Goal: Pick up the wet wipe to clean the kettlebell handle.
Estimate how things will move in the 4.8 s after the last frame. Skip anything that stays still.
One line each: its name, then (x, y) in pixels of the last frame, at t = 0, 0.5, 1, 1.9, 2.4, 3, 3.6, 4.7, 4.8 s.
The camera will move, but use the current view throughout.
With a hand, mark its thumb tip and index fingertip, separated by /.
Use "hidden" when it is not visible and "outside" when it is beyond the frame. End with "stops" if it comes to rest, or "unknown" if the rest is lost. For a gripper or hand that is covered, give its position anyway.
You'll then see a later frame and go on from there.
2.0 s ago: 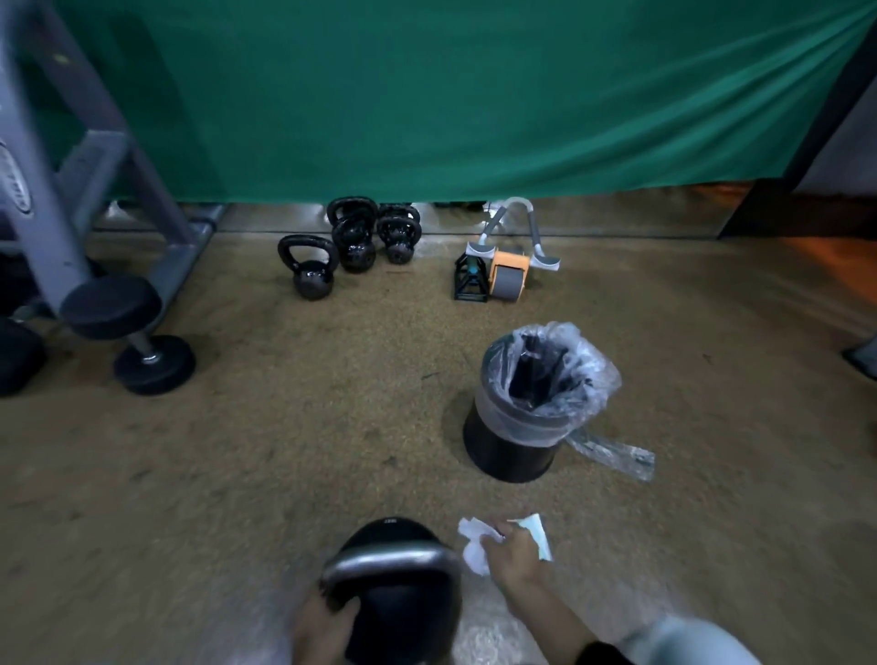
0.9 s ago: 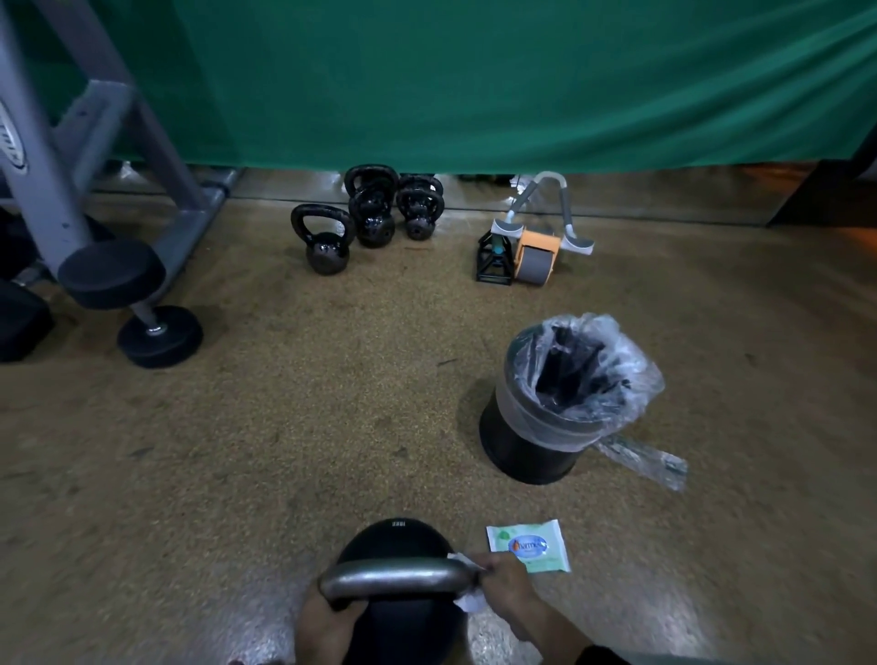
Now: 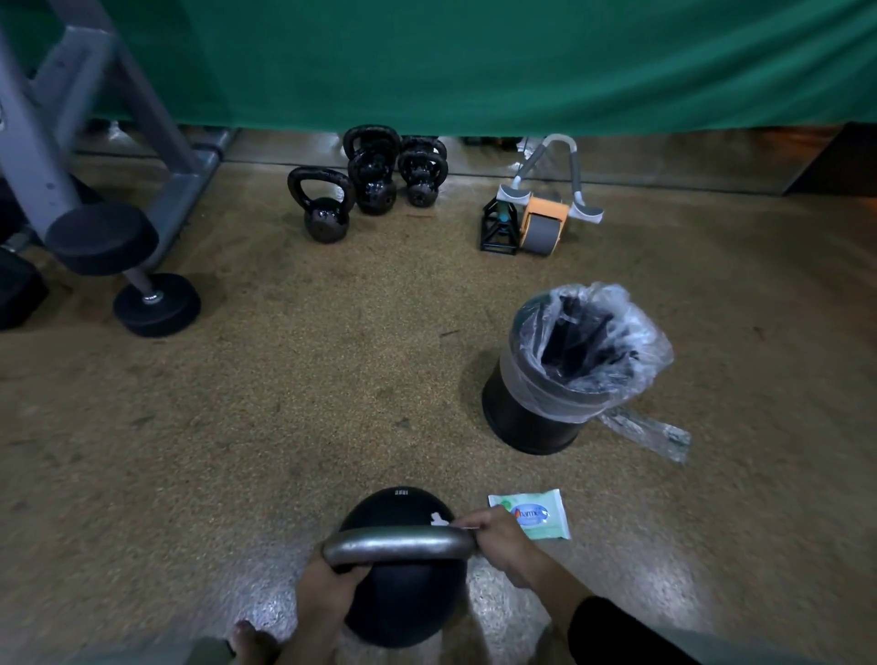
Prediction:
white wet wipe: (440, 520) (473, 542) (460, 521) (467, 536) (467, 536) (467, 530) (449, 515) (474, 546) (465, 528)
right hand: (473, 541)/(446, 535) (472, 538)/(455, 534) (473, 552)/(452, 540) (479, 555)/(456, 531) (481, 550)/(452, 529) (478, 547)/(458, 535) (474, 531)/(455, 522) (481, 548)/(463, 527) (484, 547)/(463, 522)

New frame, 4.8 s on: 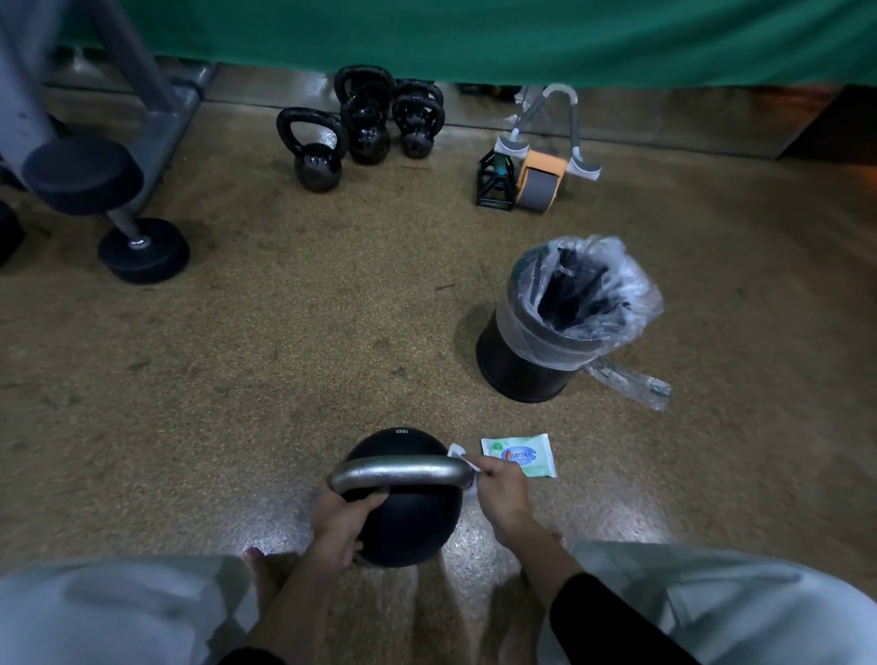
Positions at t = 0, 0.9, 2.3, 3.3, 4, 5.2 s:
right hand: (481, 477)/(462, 456) (481, 490)/(467, 460) (482, 482)/(470, 458) (488, 471)/(464, 458) (481, 473)/(463, 451) (471, 492)/(475, 465)

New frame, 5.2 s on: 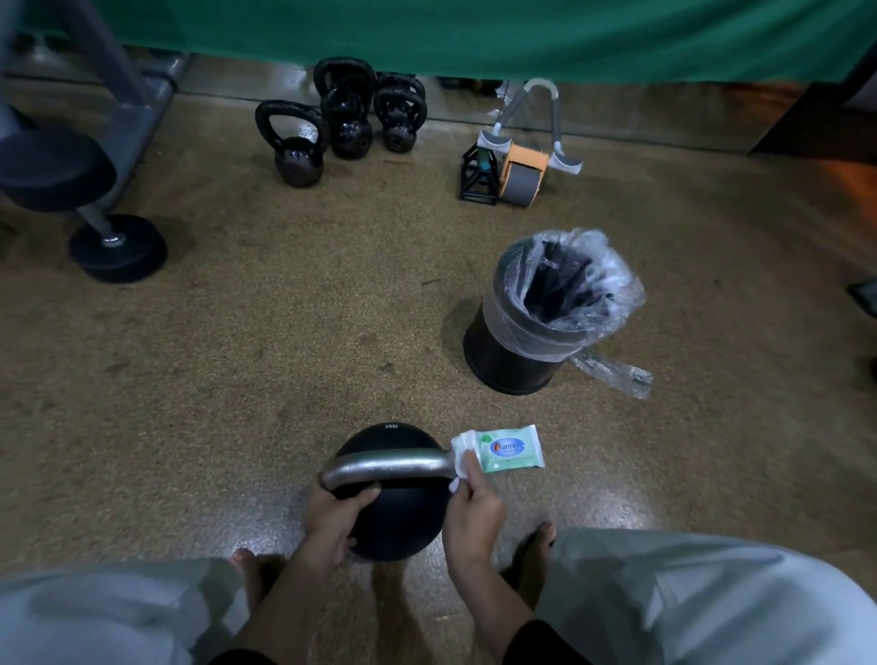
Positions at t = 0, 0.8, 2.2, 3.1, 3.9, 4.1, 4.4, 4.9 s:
white wet wipe: (465, 451) (440, 443) (449, 445) (463, 465) (462, 465) (465, 461) (460, 489) (459, 442)
right hand: (462, 483)/(465, 457) (469, 462)/(442, 443) (473, 464)/(449, 446) (471, 492)/(461, 470) (460, 500)/(457, 470) (468, 490)/(466, 464) (458, 511)/(457, 483) (468, 469)/(461, 446)

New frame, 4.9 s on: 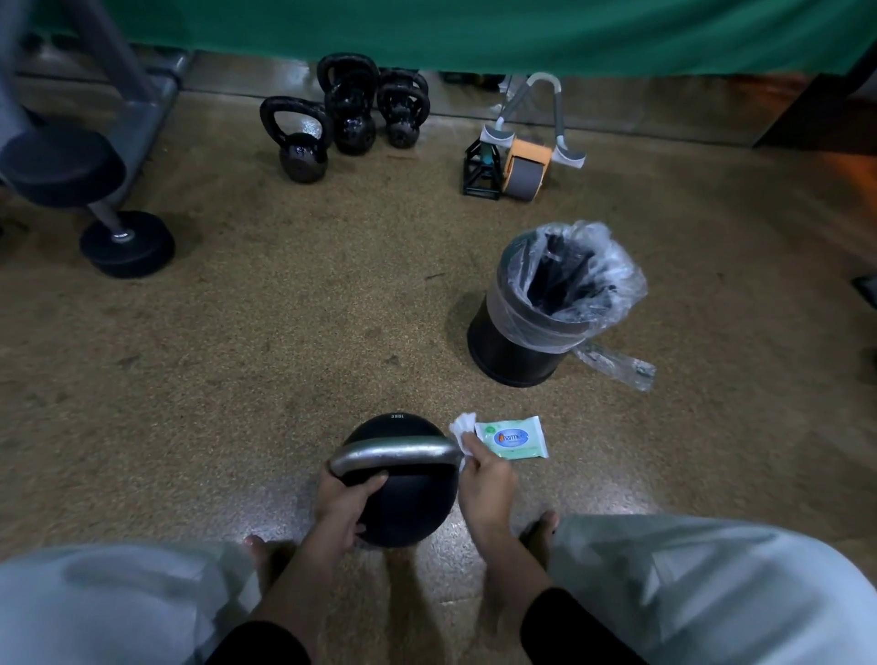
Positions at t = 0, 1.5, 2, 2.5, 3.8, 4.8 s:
white wet wipe: (463, 431) (453, 435) (455, 431) (449, 429) (467, 466) (437, 429)
right hand: (472, 457)/(466, 435) (470, 444)/(453, 437) (478, 447)/(454, 432) (472, 458)/(448, 437) (464, 496)/(460, 466) (464, 446)/(440, 438)

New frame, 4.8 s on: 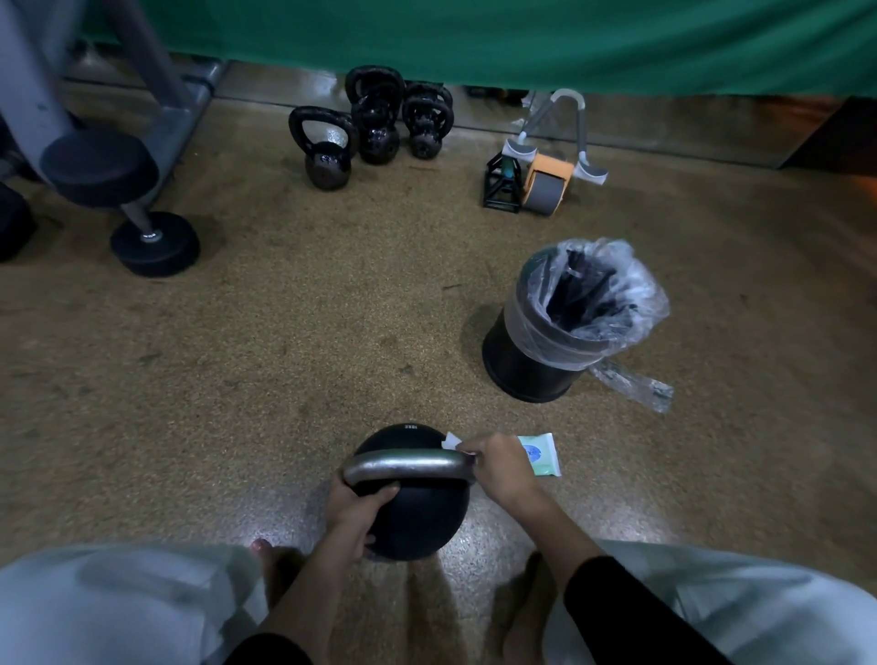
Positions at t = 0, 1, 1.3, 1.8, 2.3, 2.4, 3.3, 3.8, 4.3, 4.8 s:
white wet wipe: (452, 441) (462, 444) (448, 442) (472, 444) (473, 445) (459, 439) (474, 457) (481, 465) (475, 450) (477, 447)
right hand: (479, 460)/(454, 451) (475, 458)/(464, 450) (465, 450)/(453, 443) (484, 462)/(468, 449) (486, 463)/(464, 449) (477, 458)/(459, 445) (473, 509)/(459, 467) (476, 501)/(471, 471) (473, 498)/(466, 459) (486, 490)/(464, 462)

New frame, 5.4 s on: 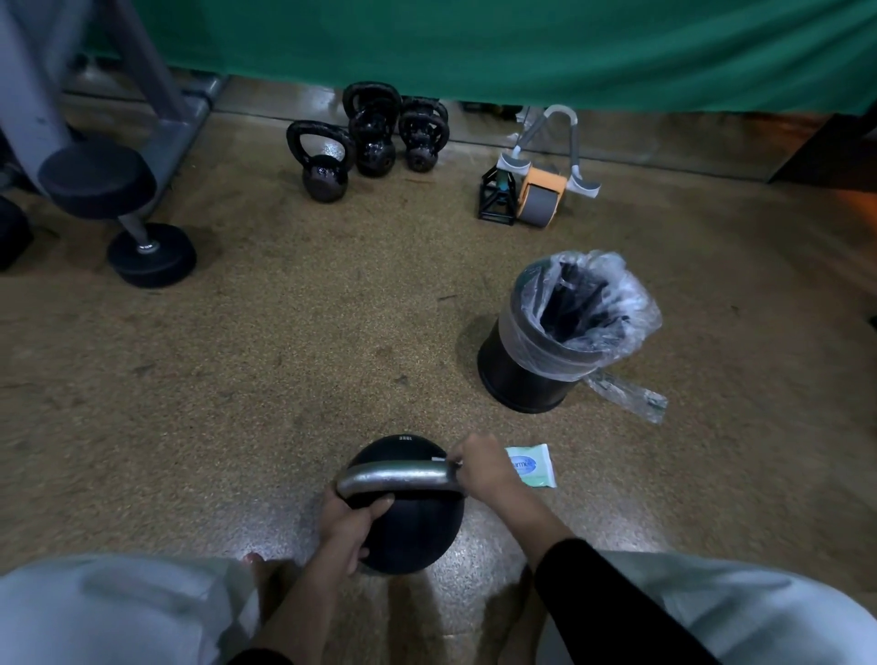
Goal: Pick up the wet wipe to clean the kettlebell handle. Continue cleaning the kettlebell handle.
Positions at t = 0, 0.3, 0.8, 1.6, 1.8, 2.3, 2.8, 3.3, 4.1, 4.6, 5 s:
white wet wipe: (440, 459) (440, 460) (433, 459) (439, 460) (449, 446) (462, 450) (460, 454) (461, 470) (463, 481) (471, 456) (467, 449)
right hand: (461, 463)/(442, 456) (455, 472)/(444, 465) (451, 458)/(435, 456) (454, 457)/(446, 448) (472, 481)/(447, 469) (481, 488)/(454, 465) (471, 504)/(446, 465) (453, 547)/(439, 489) (457, 539)/(451, 486) (465, 521)/(457, 470) (476, 483)/(457, 470)

